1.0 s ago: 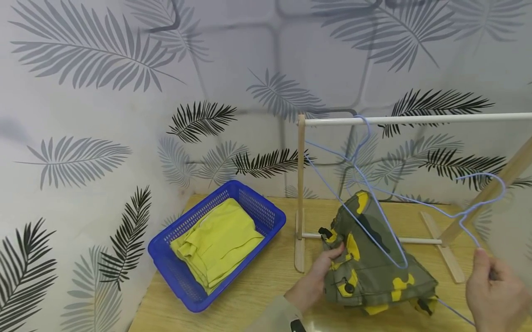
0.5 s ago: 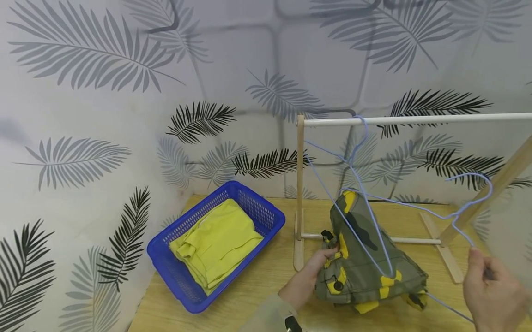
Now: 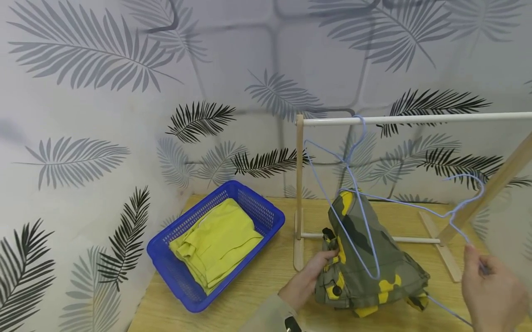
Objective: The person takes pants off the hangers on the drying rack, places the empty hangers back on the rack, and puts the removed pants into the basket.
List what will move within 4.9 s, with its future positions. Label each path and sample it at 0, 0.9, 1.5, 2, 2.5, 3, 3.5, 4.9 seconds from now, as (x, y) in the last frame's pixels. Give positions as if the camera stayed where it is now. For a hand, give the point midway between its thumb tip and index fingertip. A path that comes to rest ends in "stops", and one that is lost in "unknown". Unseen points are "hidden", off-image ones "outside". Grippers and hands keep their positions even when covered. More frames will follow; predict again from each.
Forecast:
green and yellow camouflage pants: (368, 258) (373, 262) (375, 263) (379, 264) (378, 266) (371, 258) (365, 253) (348, 247)
light blue wire hanger: (440, 228) (426, 227) (427, 229) (420, 230) (434, 238) (448, 237) (442, 233) (409, 244)
left hand: (337, 246) (341, 253) (342, 249) (346, 255) (344, 243) (331, 234) (326, 236) (327, 229)
right hand: (459, 247) (442, 240) (443, 244) (434, 245) (449, 251) (466, 256) (463, 250) (422, 263)

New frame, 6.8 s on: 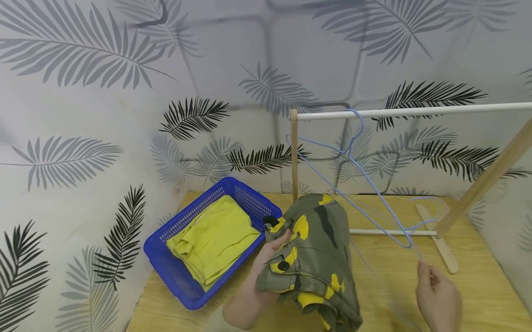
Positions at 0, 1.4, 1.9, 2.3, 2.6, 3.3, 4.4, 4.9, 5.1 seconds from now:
green and yellow camouflage pants: hidden (233, 248) (221, 219) (221, 197) (225, 185) (233, 178) (228, 189) (221, 202) (220, 208)
light blue wire hanger: (397, 241) (429, 239) (428, 239) (431, 240) (430, 241) (433, 242) stops
right hand: (411, 258) (440, 258) (439, 258) (441, 260) (442, 260) stops

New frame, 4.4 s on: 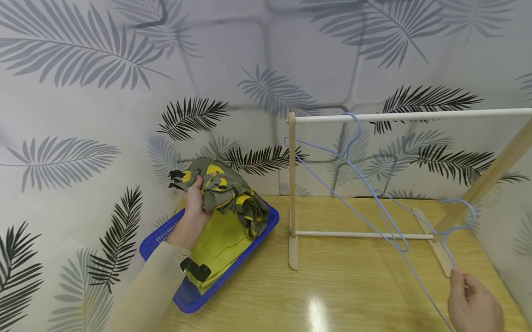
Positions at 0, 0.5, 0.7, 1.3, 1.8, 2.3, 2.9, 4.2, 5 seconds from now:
green and yellow camouflage pants: (226, 191) (218, 204) (217, 209) (212, 223) (210, 230) (211, 231) stops
left hand: (205, 175) (200, 193) (195, 202) (190, 223) (189, 235) (175, 234) (175, 206) (236, 225) unknown

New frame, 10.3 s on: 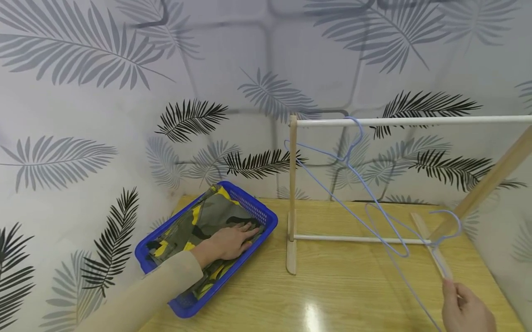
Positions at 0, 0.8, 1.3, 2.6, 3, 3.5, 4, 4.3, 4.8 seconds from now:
left hand: (258, 231) (248, 228) (220, 236) (215, 259) (214, 255) (243, 230) (270, 216) (279, 206) (290, 198)

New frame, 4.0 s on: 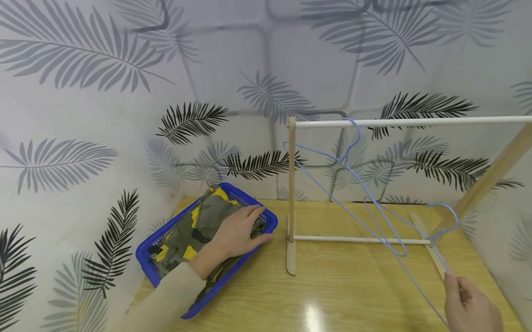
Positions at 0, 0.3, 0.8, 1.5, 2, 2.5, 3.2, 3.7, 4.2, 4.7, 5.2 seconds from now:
light blue wire hanger: (421, 249) (420, 249) (420, 249) (420, 248) (419, 249) (422, 241) (440, 218) (446, 198) (448, 179) (440, 173) (435, 170)
left hand: (270, 217) (279, 207) (290, 199) (292, 193) stops
right hand: (437, 268) (435, 268) (435, 268) (434, 268) (434, 268) (437, 264) (456, 246) (461, 223) (463, 207) (460, 198) (455, 193)

